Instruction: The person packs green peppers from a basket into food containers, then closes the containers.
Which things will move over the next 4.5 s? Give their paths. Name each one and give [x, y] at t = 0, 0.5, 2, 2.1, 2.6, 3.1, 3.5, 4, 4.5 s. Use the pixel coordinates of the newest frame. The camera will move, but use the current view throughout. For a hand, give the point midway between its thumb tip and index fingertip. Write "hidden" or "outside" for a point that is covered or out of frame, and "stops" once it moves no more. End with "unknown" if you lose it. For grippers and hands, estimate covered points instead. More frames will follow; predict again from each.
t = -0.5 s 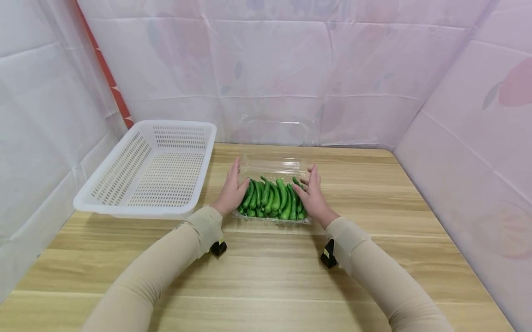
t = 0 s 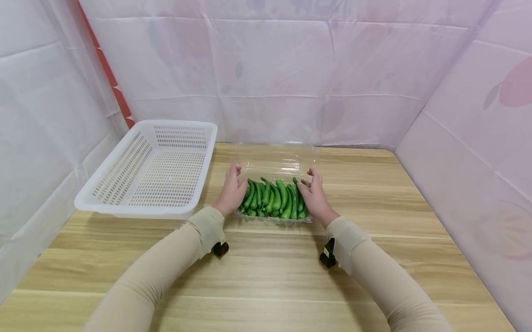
clear plastic clamshell container: [273, 193] [274, 196] [277, 203] [276, 200] [277, 193] stops
left hand: [247, 167] [246, 171] [249, 223] [248, 220] [249, 212] stops
right hand: [314, 174] [323, 178] [327, 207] [326, 206] [323, 204] [322, 209] [320, 217] stops

